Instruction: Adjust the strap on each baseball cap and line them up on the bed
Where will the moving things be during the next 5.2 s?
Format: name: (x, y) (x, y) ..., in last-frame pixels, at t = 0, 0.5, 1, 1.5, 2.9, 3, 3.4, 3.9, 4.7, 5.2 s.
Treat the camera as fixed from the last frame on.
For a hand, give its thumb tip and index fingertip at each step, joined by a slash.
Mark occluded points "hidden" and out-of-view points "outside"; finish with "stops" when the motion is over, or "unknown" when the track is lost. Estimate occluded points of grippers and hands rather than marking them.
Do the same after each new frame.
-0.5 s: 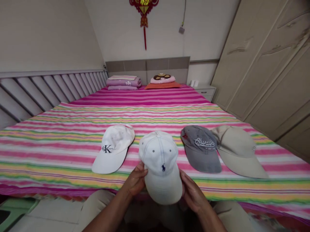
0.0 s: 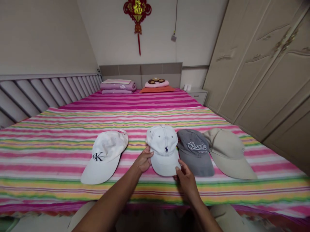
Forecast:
pale blue cap with polo logo: (164, 149) (162, 148) (162, 146) (160, 150) (148, 158) stops
white cap with CK logo: (105, 156) (105, 156) (105, 156) (105, 156) (105, 156) (105, 156) (104, 156) (98, 154) (106, 145) (131, 173)
left hand: (155, 154)/(154, 142) (155, 152)/(153, 144) (156, 151)/(153, 143) (157, 154)/(155, 148) (155, 166)/(151, 156) (146, 168)/(143, 160) (95, 183)/(94, 182) (91, 177)/(89, 170) (100, 181)/(100, 175) (125, 214)/(131, 204)
right hand: (176, 166)/(177, 159) (174, 166)/(176, 160) (174, 162)/(176, 159) (176, 167)/(178, 165) (176, 174)/(178, 171) (176, 175)/(179, 173) (161, 188)/(163, 194) (158, 191)/(160, 198) (154, 189)/(155, 195) (145, 181)/(141, 160)

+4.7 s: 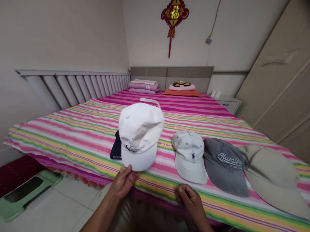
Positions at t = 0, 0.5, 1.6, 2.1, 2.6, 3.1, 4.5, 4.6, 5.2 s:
white cap with CK logo: (140, 135) (164, 164) (170, 183) (170, 188) (174, 194) (178, 209) (174, 219) (174, 219) (173, 222)
left hand: (134, 165)/(133, 159) (153, 199)/(156, 193) (150, 172)/(152, 168) (144, 163)/(163, 163) (150, 165)/(156, 160) (158, 173)/(158, 171) (168, 174)/(167, 173) (168, 174)/(167, 173) (169, 178)/(168, 176)
right hand: (179, 187)/(179, 193) (185, 174)/(176, 155) (192, 171)/(183, 170) (190, 176)/(185, 175) (202, 186)/(192, 185) (206, 193)/(191, 181) (186, 182)/(190, 190) (185, 182)/(190, 191) (182, 186)/(181, 193)

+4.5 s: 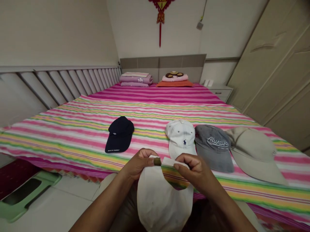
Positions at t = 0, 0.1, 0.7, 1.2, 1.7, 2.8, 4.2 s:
left hand: (157, 159)/(158, 159) (157, 159)/(158, 159) (158, 163)/(158, 162) (158, 162)/(159, 163) (159, 162)/(159, 164) (162, 162)/(161, 166) (163, 170)/(162, 161)
right hand: (173, 164)/(178, 171) (173, 164)/(177, 172) (170, 168)/(169, 174) (169, 167)/(166, 171) (169, 166)/(168, 171) (169, 165)/(171, 172) (167, 162)/(171, 168)

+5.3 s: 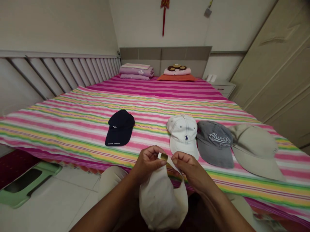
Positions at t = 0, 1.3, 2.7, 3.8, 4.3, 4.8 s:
white cap with CK logo: (163, 195) (162, 195) (158, 176) (161, 166) (156, 162) (158, 162)
left hand: (167, 163)/(165, 155) (166, 169)/(165, 160) (144, 142)/(148, 144) (139, 142)/(156, 145) (137, 143)/(156, 142) (138, 143)/(157, 141)
right hand: (171, 159)/(173, 163) (169, 161)/(171, 166) (179, 159)/(171, 161) (187, 137)/(175, 137) (177, 145)/(167, 145) (175, 146)/(162, 146)

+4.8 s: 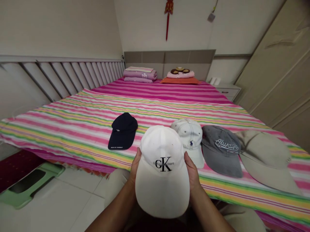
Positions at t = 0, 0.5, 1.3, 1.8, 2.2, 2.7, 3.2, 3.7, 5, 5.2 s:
white cap with CK logo: (162, 169) (161, 172) (163, 171) (155, 142) (161, 137) stops
dark navy baseball cap: (123, 131) (123, 131) (123, 131) (123, 131) (123, 131) (123, 131) (123, 131) (123, 131) (159, 173) (171, 178)
left hand: (142, 148)/(161, 147) (138, 161)/(160, 157) (141, 188)/(146, 175) (142, 155)/(143, 143) (148, 149)/(150, 142) (148, 148)/(151, 141) (147, 147)/(143, 143) (133, 152)/(133, 153) unknown
right hand: (180, 152)/(167, 152) (178, 153)/(164, 151) (180, 151)/(163, 152) (188, 169)/(180, 167) (190, 172)/(184, 172) (190, 173)/(184, 173) (190, 173)/(184, 173) (187, 174)/(183, 173) (185, 184)/(174, 175) (197, 185)/(190, 170)

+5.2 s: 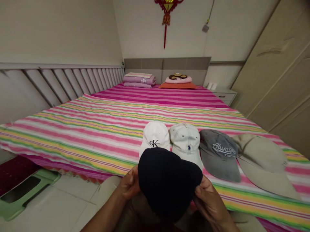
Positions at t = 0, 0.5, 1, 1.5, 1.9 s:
dark navy baseball cap: (168, 182) (186, 195) (187, 202) (184, 211) (181, 210)
left hand: (142, 177)/(146, 171) (158, 174)/(167, 164) (161, 167)/(163, 161) (166, 172)/(166, 169) (167, 170)/(166, 168)
right hand: (194, 190)/(187, 175) (206, 203)/(201, 186) (221, 197)/(207, 187) (221, 199)/(214, 197) (212, 180)/(207, 177)

